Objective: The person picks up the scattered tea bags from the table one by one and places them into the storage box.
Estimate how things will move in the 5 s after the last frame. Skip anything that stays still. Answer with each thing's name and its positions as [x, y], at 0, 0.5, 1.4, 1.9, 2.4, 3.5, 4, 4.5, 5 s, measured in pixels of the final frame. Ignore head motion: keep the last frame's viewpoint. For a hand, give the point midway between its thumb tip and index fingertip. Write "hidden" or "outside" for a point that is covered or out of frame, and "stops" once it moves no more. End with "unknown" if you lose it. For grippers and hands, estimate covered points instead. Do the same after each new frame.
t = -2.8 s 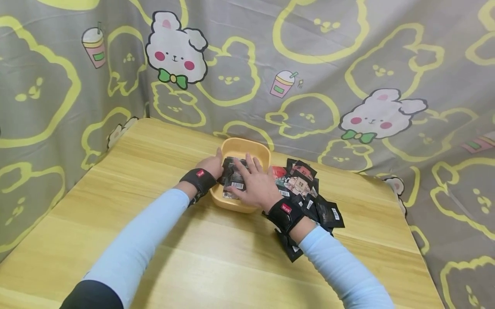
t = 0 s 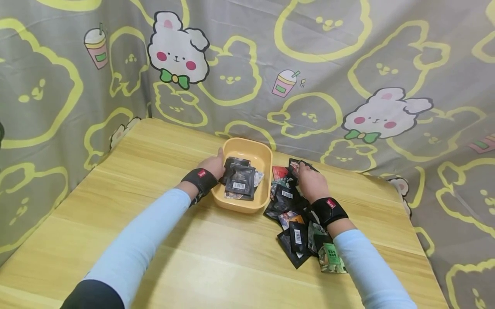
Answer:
pink and beige printed tea bag: [297, 169] [261, 157] [239, 169] stops
black tea bag with yellow label: hidden [305, 186] [305, 186] [305, 186] [305, 186] [300, 184] [301, 177] [285, 161] [255, 161]
right hand: [306, 169] [272, 159] [257, 166] [292, 165] [307, 176] [307, 185] [307, 178] [293, 164] [265, 164]

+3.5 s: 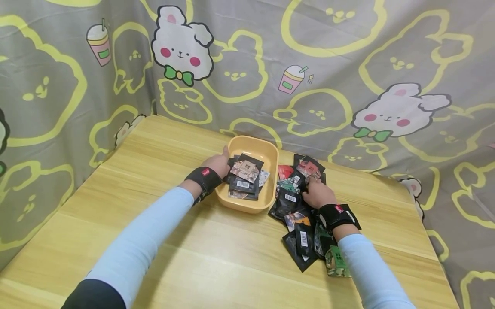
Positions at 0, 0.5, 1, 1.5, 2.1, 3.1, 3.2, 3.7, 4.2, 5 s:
black tea bag with yellow label: [306, 185] [307, 178] [291, 161] [260, 160] [256, 182] [256, 187] stops
black tea bag with red print: [310, 168] [310, 168] [310, 168] [310, 168] [310, 168] [305, 166] [304, 167] [305, 169] [308, 169] [277, 147]
right hand: [313, 185] [314, 178] [299, 164] [270, 163] [252, 174] [307, 167] [306, 168] [310, 170] [315, 172] [285, 149]

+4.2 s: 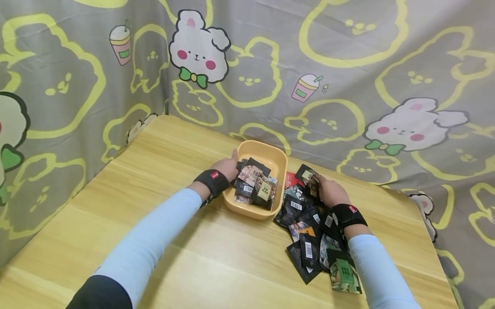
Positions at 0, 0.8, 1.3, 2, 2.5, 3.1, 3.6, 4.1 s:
black tea bag with red print: [317, 178] [287, 154] [251, 166] [254, 164] stops
black tea bag with yellow label: [306, 176] [306, 176] [306, 176] [306, 176] [305, 174] [304, 176] [308, 173] [298, 162]
right hand: [324, 181] [295, 156] [262, 162] [305, 162] [310, 169] [311, 177] [318, 177] [307, 165]

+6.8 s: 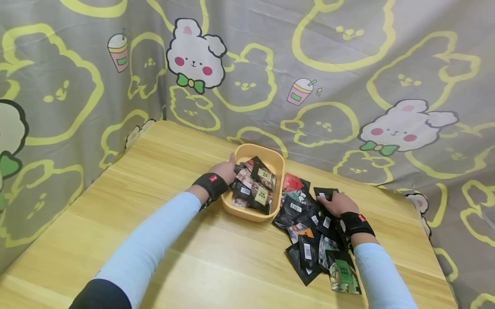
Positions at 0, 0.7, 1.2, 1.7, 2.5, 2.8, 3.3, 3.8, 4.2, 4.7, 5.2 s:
black tea bag with barcode: [325, 195] [323, 193] [315, 176] [278, 162] [253, 171] stops
black tea bag with barcode: hidden hidden hidden hidden hidden hidden [349, 225] [356, 233] [358, 219] [321, 188] [271, 166]
right hand: [331, 202] [328, 202] [324, 180] [287, 163] [277, 172] [317, 189] [348, 225] [361, 233] [367, 223] [332, 192] [281, 168]

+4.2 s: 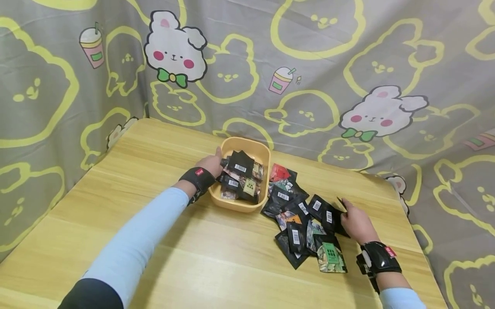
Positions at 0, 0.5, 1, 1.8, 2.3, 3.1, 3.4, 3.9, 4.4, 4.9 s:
black tea bag with barcode: [341, 204] [306, 177] [257, 159] [248, 170] [248, 170] [248, 170] [248, 170] [248, 170] [248, 170] hidden
black tea bag with barcode: [330, 219] [330, 219] [330, 219] [330, 219] [330, 219] [335, 214] [332, 202] [292, 168] [251, 159] [250, 169]
right hand: [350, 207] [316, 180] [266, 159] [287, 180] [330, 207] [342, 216] [343, 205] [302, 171] [259, 161] [259, 172]

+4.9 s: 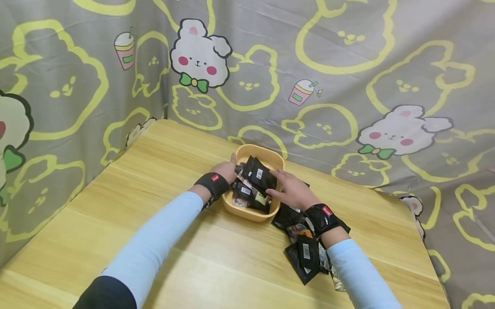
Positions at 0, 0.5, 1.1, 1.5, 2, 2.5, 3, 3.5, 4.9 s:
black tea bag with barcode: hidden hidden [334, 225] [334, 223] [316, 195] [276, 189] [251, 201] stops
green printed tea bag: [344, 273] [344, 273] [344, 273] [344, 273] [344, 273] [344, 273] [344, 273] [344, 273] [339, 260]
right hand: [274, 181] [321, 210] [342, 229] [345, 222] [324, 199] [285, 192] [268, 198] [310, 198] [336, 258]

